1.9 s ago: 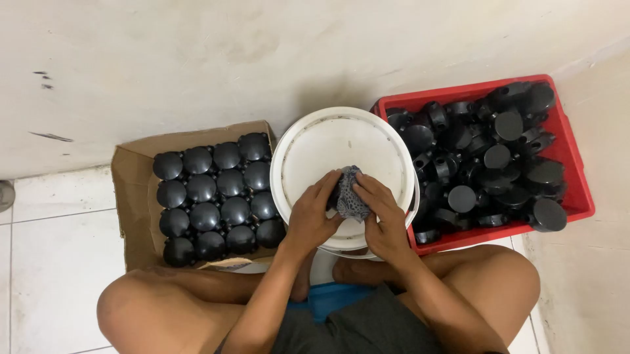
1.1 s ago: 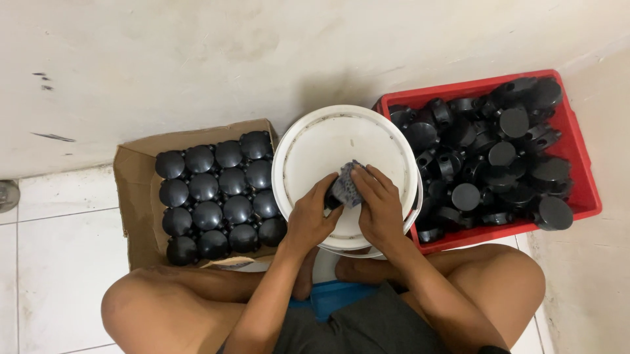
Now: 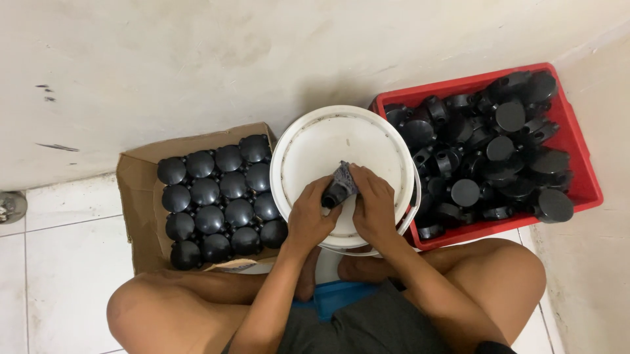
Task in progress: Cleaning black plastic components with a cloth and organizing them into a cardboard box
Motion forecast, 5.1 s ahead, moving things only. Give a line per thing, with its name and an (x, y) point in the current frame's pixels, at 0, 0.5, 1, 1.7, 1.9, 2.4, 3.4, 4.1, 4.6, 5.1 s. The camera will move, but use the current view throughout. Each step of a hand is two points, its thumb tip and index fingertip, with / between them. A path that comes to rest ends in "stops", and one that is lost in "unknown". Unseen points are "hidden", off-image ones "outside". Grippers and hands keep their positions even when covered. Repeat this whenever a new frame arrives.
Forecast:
blue patterned cloth: (344, 181) (335, 189) (349, 172) (335, 182) (347, 172) (351, 175) (369, 207) (361, 192) (365, 183) (382, 177)
round black plastic component: (334, 195) (327, 198) (333, 188) (324, 195) (329, 190) (333, 188) (346, 205) (336, 198) stops
left hand: (338, 204)/(333, 177) (336, 204)/(330, 175) (338, 201)/(329, 175) (334, 200)/(324, 176) (337, 199)/(325, 176) (337, 199)/(325, 177) (336, 202)/(346, 194) (341, 205)/(335, 181) stops
right hand: (362, 189)/(350, 167) (354, 195)/(336, 179) (357, 192)/(354, 166) (350, 198)/(336, 176) (355, 194)/(346, 167) (354, 199)/(356, 172) (364, 184)/(362, 195) (354, 204)/(361, 208) (376, 178)/(368, 166) (383, 175)/(387, 171)

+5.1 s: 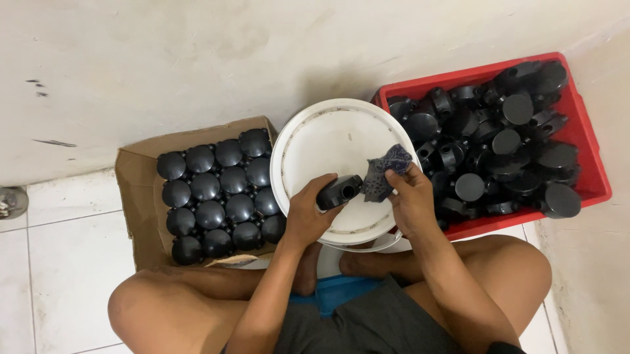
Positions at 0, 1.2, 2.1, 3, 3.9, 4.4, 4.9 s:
blue patterned cloth: (385, 172) (361, 193) (348, 191) (346, 196) (358, 178) (364, 176) (380, 176)
right hand: (386, 171)/(390, 166) (366, 190)/(370, 169) (355, 218)/(350, 222) (344, 227)/(347, 230) (375, 184)/(371, 185) (362, 184)/(366, 178) (364, 181)/(382, 167)

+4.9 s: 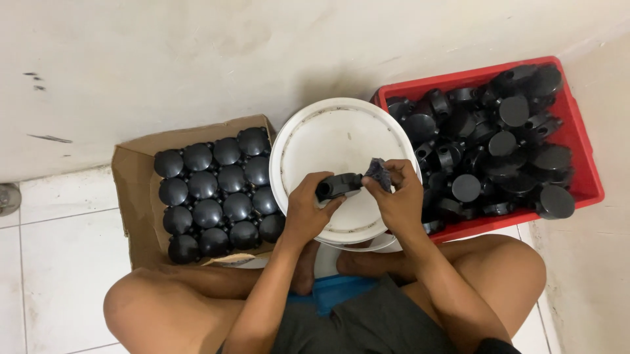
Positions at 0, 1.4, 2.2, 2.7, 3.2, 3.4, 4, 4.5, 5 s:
blue patterned cloth: (379, 175) (373, 177) (374, 171) (358, 186) (359, 184) (348, 179) (344, 183) (354, 192) (352, 199)
left hand: (342, 197)/(332, 174) (335, 192)/(324, 166) (351, 212)/(333, 163) (350, 209)/(336, 168) (337, 203)/(329, 163) (336, 209)/(325, 158) stops
right hand: (364, 179)/(382, 167) (370, 192)/(367, 171) (366, 183)/(368, 167) (358, 216)/(351, 190) (343, 219)/(341, 193) (340, 209)/(342, 175) (338, 212)/(346, 176) (350, 211)/(354, 185) (349, 219)/(350, 198)

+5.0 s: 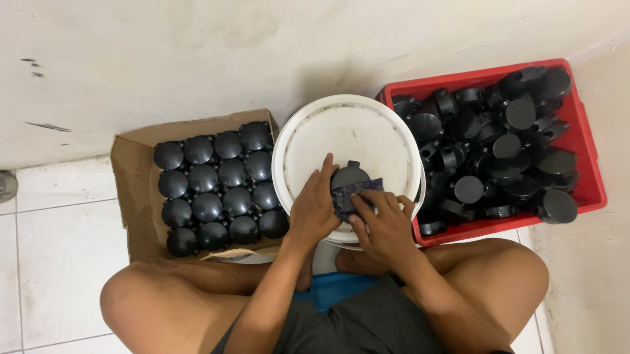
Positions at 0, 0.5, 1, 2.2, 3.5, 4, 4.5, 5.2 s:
blue patterned cloth: (355, 198) (350, 194) (344, 188) (345, 189) (349, 198) (375, 175) (376, 189) (363, 167)
left hand: (342, 205)/(327, 155) (344, 208)/(326, 155) (345, 208)/(326, 154) (348, 208)/(328, 155) (346, 204)/(341, 158) (358, 206)/(347, 165) (356, 204)/(345, 163) (340, 191)/(337, 175)
right hand: (352, 218)/(353, 197) (347, 209)/(341, 203) (346, 201)/(338, 201) (345, 200)/(336, 200) (363, 204)/(351, 204) (364, 195)/(362, 183) (371, 201)/(365, 190) (379, 183)/(369, 171)

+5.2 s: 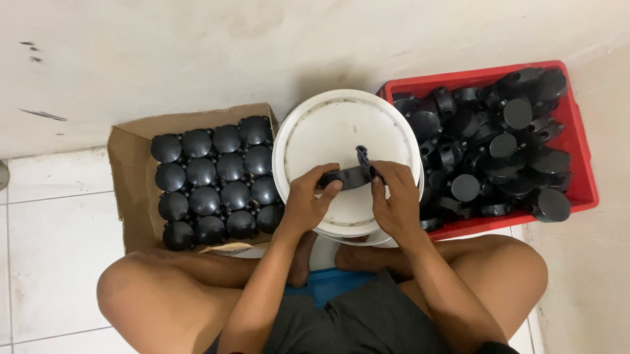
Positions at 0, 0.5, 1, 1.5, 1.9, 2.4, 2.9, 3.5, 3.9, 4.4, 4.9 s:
blue patterned cloth: (363, 160) (357, 170) (351, 180) stops
round black plastic component: (345, 177) (343, 171) (311, 158) (216, 177) (248, 196) (258, 193) (259, 186) (262, 185) stops
left hand: (341, 182)/(338, 167) (325, 174)/(333, 162) (293, 173)/(284, 146) (211, 190)/(192, 169) (244, 199)/(237, 190) (258, 197)/(249, 191) (263, 193)/(251, 192) (261, 192)/(249, 192) (249, 182)/(240, 181) (309, 160)/(310, 148) (479, 189)/(466, 169)
right hand: (379, 175)/(371, 162) (363, 173)/(366, 152) (330, 169)/(339, 146) (234, 185)/(226, 163) (248, 213)/(249, 193) (258, 211)/(259, 188) (257, 213)/(260, 188) (261, 214)/(260, 189) (256, 211)/(252, 190) (320, 193)/(306, 172) (466, 189)/(473, 177)

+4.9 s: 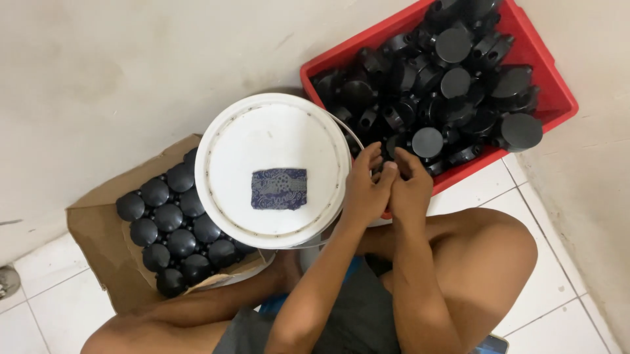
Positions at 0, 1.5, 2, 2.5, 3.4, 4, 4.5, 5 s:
blue patterned cloth: (279, 189) (279, 189) (279, 189) (279, 189) (303, 119) (277, 148) (267, 183) (279, 179)
round black plastic component: (396, 148) (376, 136) (277, 171) (253, 162) (268, 181) stops
left hand: (392, 165)/(379, 145) (369, 167)/(335, 139) (282, 198)/(245, 168) (264, 189)/(228, 154) (276, 209)/(246, 165) (277, 208)/(240, 163) (273, 209)/(231, 162) (267, 211)/(229, 159)
right hand: (388, 165)/(393, 149) (402, 149)/(409, 134) (304, 173)/(305, 160) (278, 172)/(284, 159) (310, 140)/(302, 138) (274, 174)/(272, 172) (258, 201)/(255, 179) (275, 216)/(267, 192)

